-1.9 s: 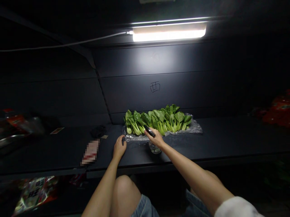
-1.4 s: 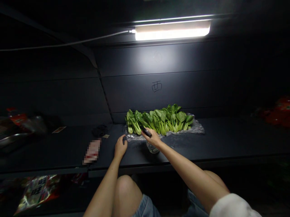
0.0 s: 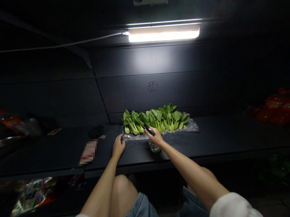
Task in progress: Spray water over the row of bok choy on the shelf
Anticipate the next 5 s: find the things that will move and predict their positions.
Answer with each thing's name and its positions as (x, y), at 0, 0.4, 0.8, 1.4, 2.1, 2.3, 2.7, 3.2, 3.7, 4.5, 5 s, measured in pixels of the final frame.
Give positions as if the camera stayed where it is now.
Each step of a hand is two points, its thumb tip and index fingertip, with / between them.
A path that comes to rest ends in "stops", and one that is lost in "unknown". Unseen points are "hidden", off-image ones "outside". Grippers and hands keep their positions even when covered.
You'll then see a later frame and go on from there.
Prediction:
clear spray bottle with black nozzle: (154, 142) (158, 141) (162, 140) (165, 139) (170, 138) (173, 138) (178, 138) (183, 137) (183, 137) (173, 137) (167, 137)
left hand: (122, 140)/(124, 135) (128, 139)/(129, 133) (129, 140)/(130, 134) stops
right hand: (145, 130)/(147, 134) (150, 127)/(152, 132) (155, 126)/(156, 131) (159, 125)/(160, 129) (166, 124)/(165, 128) (168, 124)/(168, 129) (175, 123)/(174, 128) (181, 123)/(180, 127) (180, 123)/(179, 126) (169, 124)/(168, 128) (162, 124)/(162, 129)

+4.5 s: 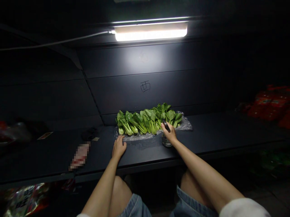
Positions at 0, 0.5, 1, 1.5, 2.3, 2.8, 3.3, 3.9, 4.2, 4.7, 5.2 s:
clear spray bottle with black nozzle: (167, 137) (160, 137) (156, 138) (153, 138) (146, 138) (143, 139) (139, 139) (137, 140) stops
left hand: (124, 142)/(125, 136) (124, 142)/(125, 136) (124, 141)/(125, 136) (124, 141)/(125, 136) (119, 143)/(119, 137) stops
right hand: (162, 123)/(162, 128) (155, 124)/(156, 129) (150, 125)/(151, 129) (146, 125)/(148, 129) (139, 126)/(141, 131) (136, 127)/(139, 132) (133, 128)/(134, 131) (131, 128)/(132, 132) (129, 128)/(131, 132) (126, 130)/(128, 134) (128, 130)/(131, 135)

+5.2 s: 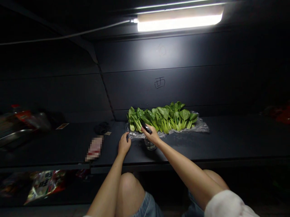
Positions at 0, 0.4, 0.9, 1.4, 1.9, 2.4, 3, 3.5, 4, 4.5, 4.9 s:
clear spray bottle with black nozzle: (150, 139) (156, 140) (164, 139) (171, 138) (172, 137) (175, 137) (179, 137) (183, 136) (186, 136) (191, 136) (191, 137)
left hand: (128, 138)/(129, 133) (128, 138)/(129, 133) (129, 137)/(130, 132) (140, 137)/(141, 131) (149, 139)/(142, 129) (150, 138)/(146, 130) stops
right hand: (142, 127)/(143, 132) (149, 126)/(150, 131) (158, 125)/(159, 130) (166, 124)/(165, 128) (168, 123)/(166, 127) (172, 123)/(170, 126) (175, 122)/(173, 127) (180, 122)/(178, 126) (183, 122)/(181, 126) (189, 122)/(186, 126) (190, 122)/(188, 126)

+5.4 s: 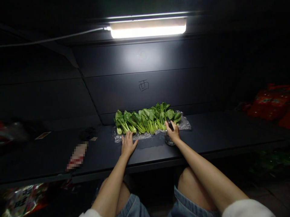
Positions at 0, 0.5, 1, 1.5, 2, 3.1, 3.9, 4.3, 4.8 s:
clear spray bottle with black nozzle: (169, 135) (163, 136) (158, 137) (155, 137) (151, 139) (142, 140) (138, 140) stops
right hand: (166, 122)/(166, 126) (158, 123)/(158, 128) (153, 124)/(154, 129) (149, 124)/(150, 129) (144, 126)/(146, 131) (134, 129)/(136, 132) (130, 129)/(132, 133) (129, 133)/(136, 120) (158, 128)/(157, 123)

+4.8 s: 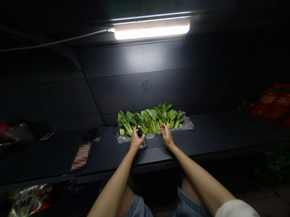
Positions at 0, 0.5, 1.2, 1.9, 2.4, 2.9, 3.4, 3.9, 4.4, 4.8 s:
clear spray bottle with black nozzle: (141, 140) (139, 141) (121, 144) (119, 147) (124, 146) (131, 144) (135, 142) (141, 140) (146, 139) (149, 138)
left hand: (144, 134)/(138, 126) (142, 131)/(141, 127) (126, 133)/(125, 131) (125, 136)/(125, 134) (130, 137)/(132, 135) (137, 136)/(138, 134) (140, 135)/(142, 132) (146, 133)/(147, 131) (151, 131)/(152, 129) (154, 131)/(155, 130)
right hand: (161, 128)/(160, 124) (165, 129)/(160, 130) (166, 129)/(160, 132) (165, 129)/(160, 133) (166, 129)/(160, 132) (167, 129)/(161, 132) (168, 128)/(162, 132) (175, 124)/(170, 128) (179, 126)/(173, 129) (180, 126)/(173, 129)

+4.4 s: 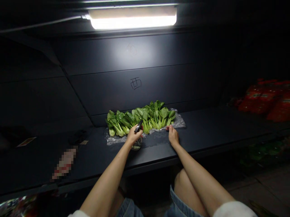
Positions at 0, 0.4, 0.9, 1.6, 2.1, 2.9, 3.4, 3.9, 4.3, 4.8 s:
clear spray bottle with black nozzle: (136, 139) (140, 139) (143, 138) (147, 137) (146, 137) (145, 136) (145, 136) (145, 136) (143, 137) (138, 138)
left hand: (142, 131)/(143, 129) (145, 131)/(146, 129) (147, 130)/(148, 128) (151, 129)/(152, 128) (151, 128)/(152, 127) (150, 128)/(150, 126) (150, 128)/(148, 125) (149, 129)/(148, 126) (146, 129)/(146, 127) (141, 129)/(141, 126)

